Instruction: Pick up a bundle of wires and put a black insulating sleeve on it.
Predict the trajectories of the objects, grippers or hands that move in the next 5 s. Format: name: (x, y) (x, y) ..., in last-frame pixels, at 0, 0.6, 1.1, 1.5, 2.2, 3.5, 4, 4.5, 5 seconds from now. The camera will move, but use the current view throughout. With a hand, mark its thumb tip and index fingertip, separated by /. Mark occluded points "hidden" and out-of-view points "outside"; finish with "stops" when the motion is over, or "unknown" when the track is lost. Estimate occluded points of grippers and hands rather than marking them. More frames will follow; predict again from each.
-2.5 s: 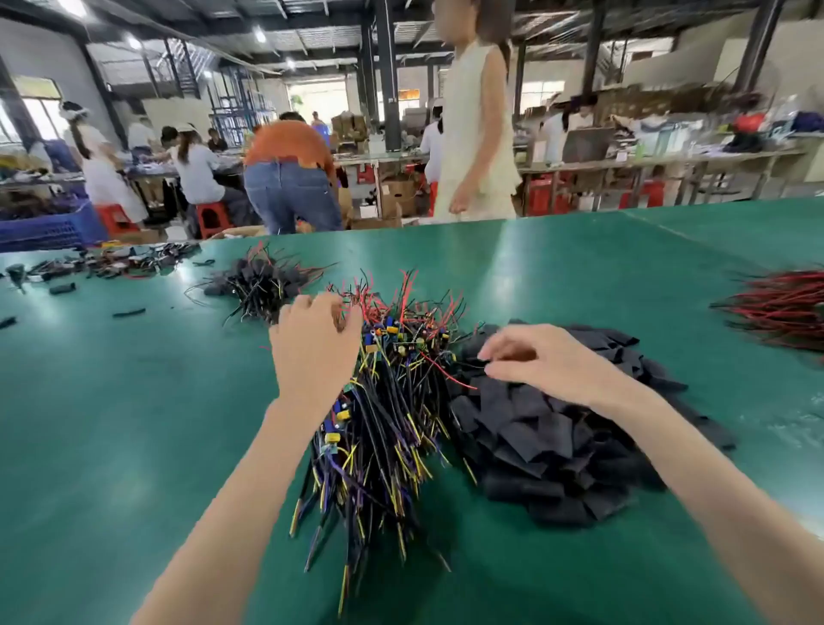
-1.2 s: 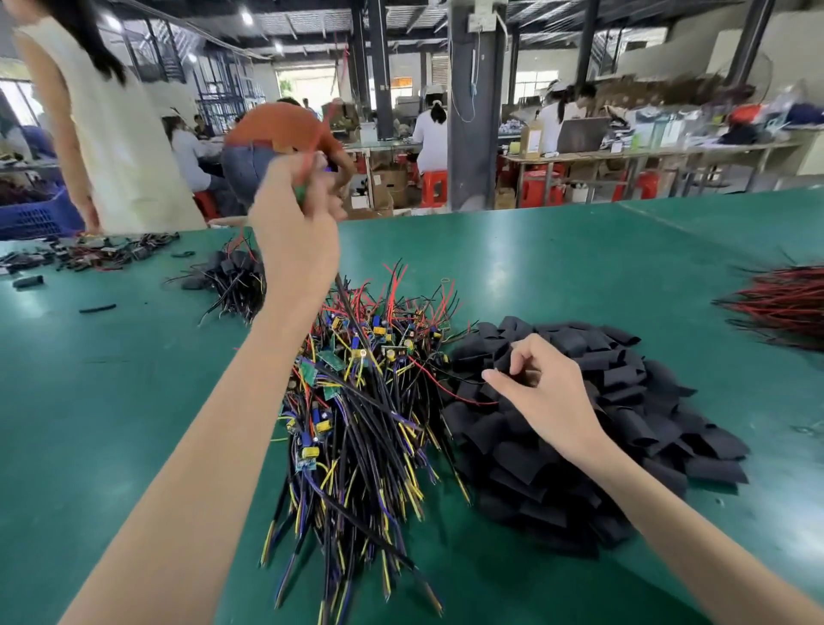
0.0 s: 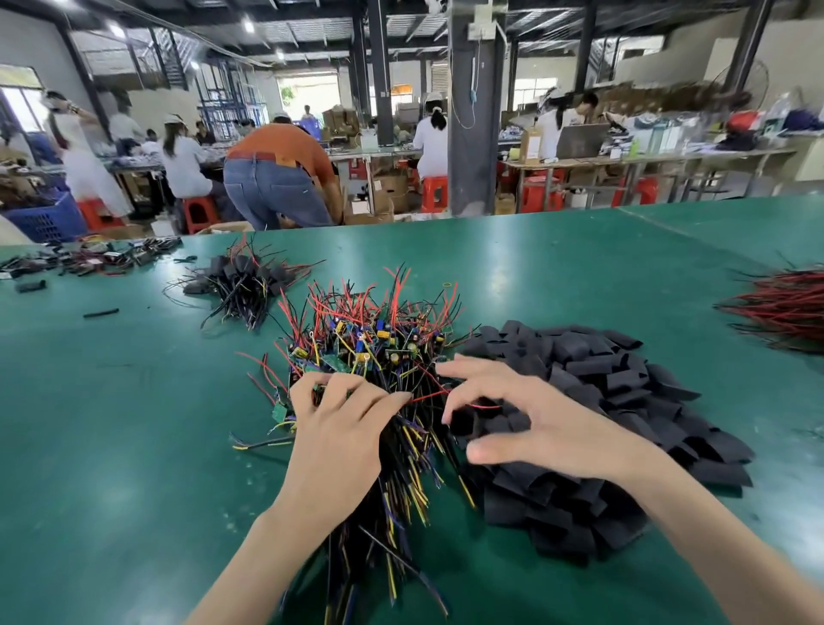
wire bundle with small circuit board: (348, 412) (361, 421) (371, 416) (375, 414) (398, 418) (400, 421) (408, 430) (397, 414) (206, 442)
black insulating sleeve: (466, 420) (456, 425) (475, 402) (476, 403) (496, 372) (459, 417) (450, 429) (435, 410) (219, 423)
left hand: (364, 417)/(399, 391) (373, 436)/(406, 402) (387, 403)/(396, 390) (372, 428)/(395, 395) (400, 421)/(392, 415) (419, 421)/(411, 408) (428, 433)/(426, 413) (398, 408)/(400, 394) (201, 435)/(193, 446)
right hand: (460, 456)/(442, 420) (449, 453)/(435, 416) (454, 429)/(444, 385) (460, 423)/(442, 385) (504, 378)/(483, 367) (449, 442)/(428, 383) (439, 450)/(419, 389) (430, 436)/(423, 364) (527, 382)/(513, 356)

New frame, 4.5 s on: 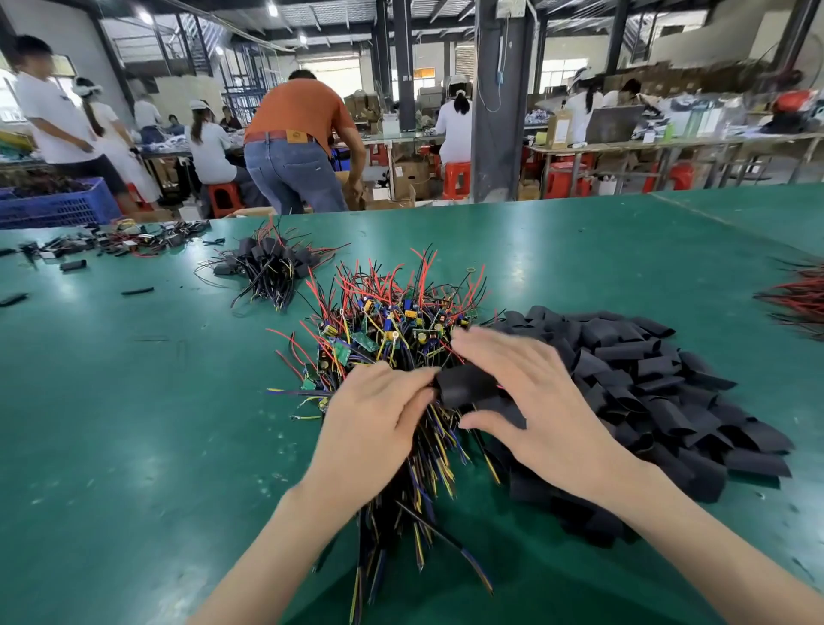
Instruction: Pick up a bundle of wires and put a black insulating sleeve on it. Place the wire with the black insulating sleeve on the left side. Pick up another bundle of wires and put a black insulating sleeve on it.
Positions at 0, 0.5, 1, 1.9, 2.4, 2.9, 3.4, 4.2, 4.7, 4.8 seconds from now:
wire bundle with small circuit board: (427, 388) (241, 411) (245, 425) stops
black insulating sleeve: (465, 385) (251, 395) (262, 398) stops
wire bundle with small circuit board: hidden hidden hidden (362, 325) (368, 321) (366, 351) (360, 328) (312, 309) (354, 394) (359, 397)
black insulating sleeve: hidden hidden hidden hidden (545, 369) (540, 353) (554, 336) (538, 333) (522, 345) (521, 332)
left hand: (427, 384)/(429, 370) (235, 406)/(228, 416) (366, 321)/(332, 322) (378, 274)/(382, 270) (360, 232)/(373, 208) (389, 329)/(358, 341) (392, 245)/(393, 229) (331, 287)/(360, 285) (398, 365)/(399, 366) (409, 367)/(398, 376)
right hand: (459, 412)/(454, 341) (556, 364)/(542, 337) (547, 382)/(537, 368) (532, 393)/(550, 387) (539, 372)/(553, 358) (534, 361)/(548, 340) (550, 354)/(575, 332) (528, 353)/(539, 324) (509, 363)/(507, 340) (512, 348)/(503, 337)

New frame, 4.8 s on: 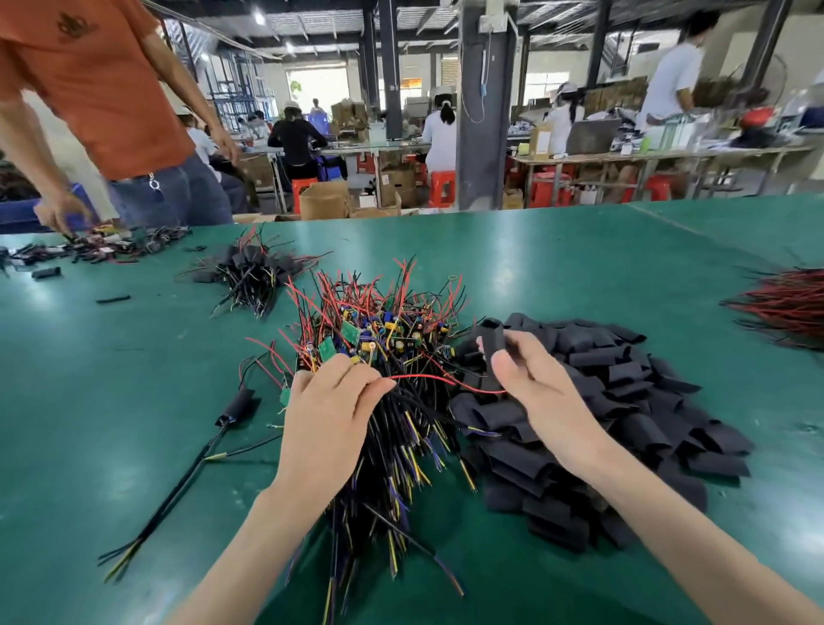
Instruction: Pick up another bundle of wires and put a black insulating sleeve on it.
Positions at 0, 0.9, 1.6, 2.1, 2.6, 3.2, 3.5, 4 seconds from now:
wire bundle with small circuit board: (335, 406) (345, 408) (377, 413) (381, 390) (376, 401) (396, 404) stops
black insulating sleeve: (493, 340) (471, 385) (436, 404) (494, 347) (476, 382) (449, 400) (438, 408) (441, 407)
left hand: (384, 376)/(375, 384) (385, 384)/(392, 385) (411, 414)/(431, 363) (372, 387)/(377, 395) (386, 395)/(391, 388) (403, 395)/(406, 391) (413, 400)/(409, 385) (407, 408)/(413, 383)
right hand: (485, 356)/(476, 345) (469, 397)/(456, 382) (452, 415)/(447, 410) (503, 351)/(491, 339) (478, 398)/(475, 368) (446, 411)/(436, 375) (437, 421)/(427, 385) (438, 419)/(428, 384)

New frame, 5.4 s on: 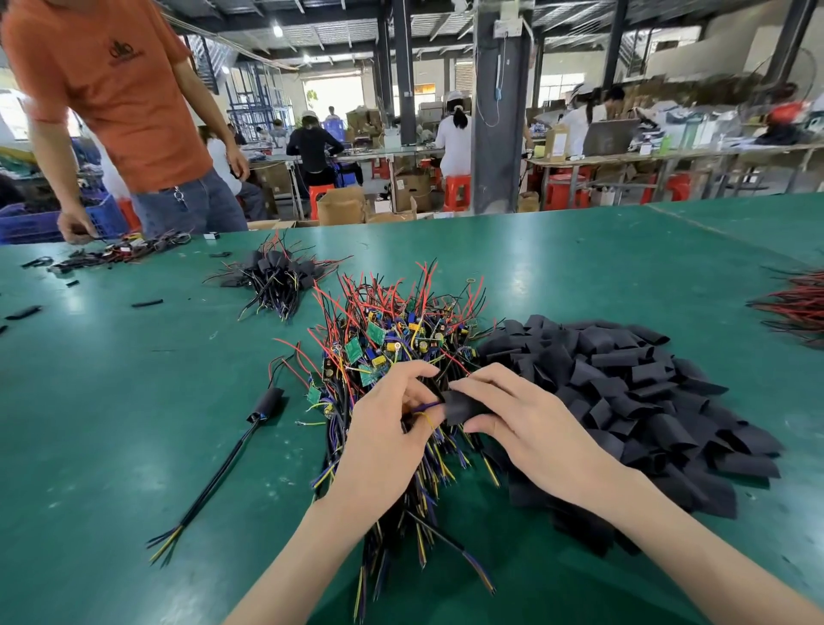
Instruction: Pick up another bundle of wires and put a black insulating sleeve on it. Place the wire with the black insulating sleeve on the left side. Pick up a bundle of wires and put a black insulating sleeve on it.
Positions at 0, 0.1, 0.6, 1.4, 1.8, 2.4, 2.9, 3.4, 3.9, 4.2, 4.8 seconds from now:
wire bundle with small circuit board: (429, 406) (429, 403) (226, 393) (241, 440) stops
black insulating sleeve: (462, 406) (460, 406) (226, 353) (250, 408) stops
wire bundle with small circuit board: hidden hidden hidden hidden hidden (432, 372) (402, 251) (199, 133) (359, 400) (381, 407) (388, 406)
black insulating sleeve: hidden hidden hidden hidden hidden hidden hidden hidden (545, 416) (532, 371) (505, 387)
left hand: (431, 410)/(441, 375) (429, 411)/(441, 383) (213, 377)/(209, 350) (378, 341)/(339, 354) (407, 304)/(375, 307) (432, 322)/(437, 340) (364, 250)/(385, 220) (200, 116)/(209, 147) (387, 374)/(427, 348) (400, 405)/(454, 364) (427, 400)/(460, 366)
right hand: (463, 417)/(450, 383) (459, 418)/(449, 383) (520, 379)/(517, 343) (534, 398)/(526, 375) (528, 404)/(518, 391) (528, 397)/(537, 389) (542, 386)/(538, 376) (557, 400)/(529, 391) (532, 417)/(518, 401) (522, 380)/(514, 351) (499, 396)/(484, 366)

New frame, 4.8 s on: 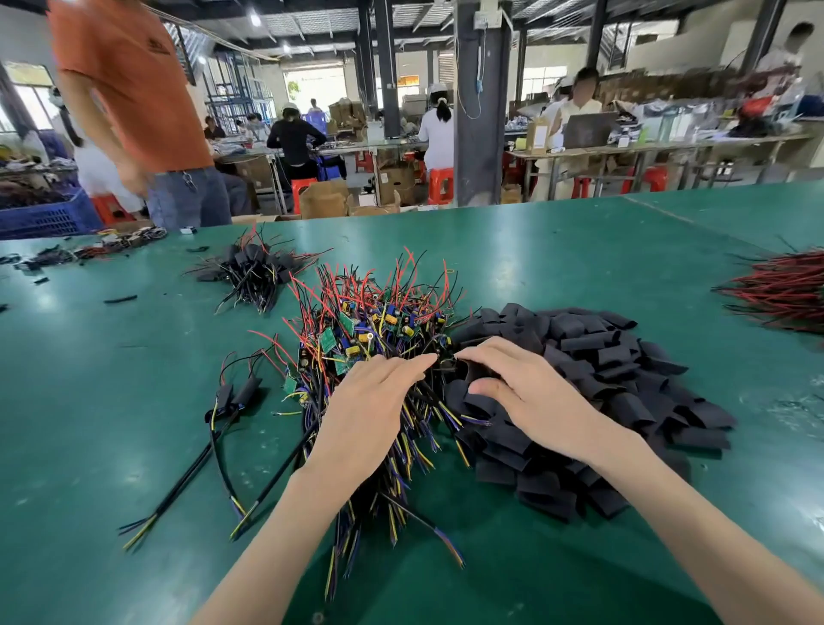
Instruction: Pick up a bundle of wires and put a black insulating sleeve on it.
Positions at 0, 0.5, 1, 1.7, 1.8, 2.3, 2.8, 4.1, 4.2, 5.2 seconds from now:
wire bundle with small circuit board: (360, 393) (378, 392) (388, 375) (414, 382) (415, 386) (412, 394) (412, 398) (417, 388) (416, 388) (403, 384)
black insulating sleeve: (474, 371) (452, 374) (491, 360) (455, 378) (457, 382) (451, 391) (447, 396) (454, 389) (451, 390) (437, 382)
left hand: (399, 387)/(430, 352) (438, 404)/(442, 351) (420, 382)/(408, 345) (424, 384)/(427, 374) (427, 389)/(430, 382) (426, 395)/(422, 384) (431, 403)/(425, 391) (430, 393)/(418, 383) (430, 391)/(419, 384) (412, 384)/(391, 368)
right hand: (468, 380)/(454, 352) (473, 399)/(450, 382) (495, 363)/(485, 355) (452, 394)/(448, 358) (453, 392)/(447, 357) (456, 404)/(440, 366) (453, 410)/(432, 374) (444, 397)/(435, 344) (441, 404)/(433, 344) (464, 385)/(446, 360)

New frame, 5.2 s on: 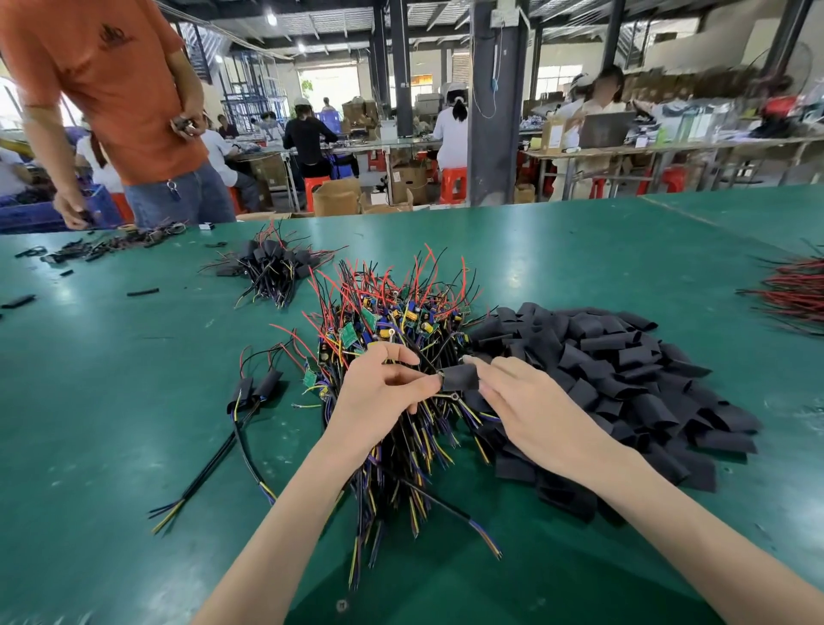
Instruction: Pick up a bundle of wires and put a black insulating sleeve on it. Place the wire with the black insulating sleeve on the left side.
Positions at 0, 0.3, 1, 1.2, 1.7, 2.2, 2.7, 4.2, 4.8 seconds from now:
wire bundle with small circuit board: (427, 378) (428, 381) (247, 424) (254, 425) stops
black insulating sleeve: (460, 378) (459, 382) (249, 382) stops
wire bundle with small circuit board: hidden hidden hidden hidden (369, 329) (289, 308) (360, 378) (388, 394) (400, 403)
black insulating sleeve: hidden hidden hidden hidden hidden hidden (527, 408) (514, 357) (455, 390)
left hand: (434, 379)/(413, 363) (438, 387)/(424, 367) (251, 393)/(236, 400) (259, 364)/(247, 347) (370, 284)/(364, 318) (283, 210)/(317, 216) (391, 344)/(416, 324) (428, 370)/(436, 364) (439, 388)/(454, 362)
right hand: (485, 382)/(467, 356) (482, 381)/(455, 345) (503, 365)/(491, 351) (447, 390)/(442, 378) (451, 360)/(451, 365) (484, 394)/(486, 375) (529, 423)/(491, 403) (515, 365)/(490, 344) (479, 423)/(467, 384)

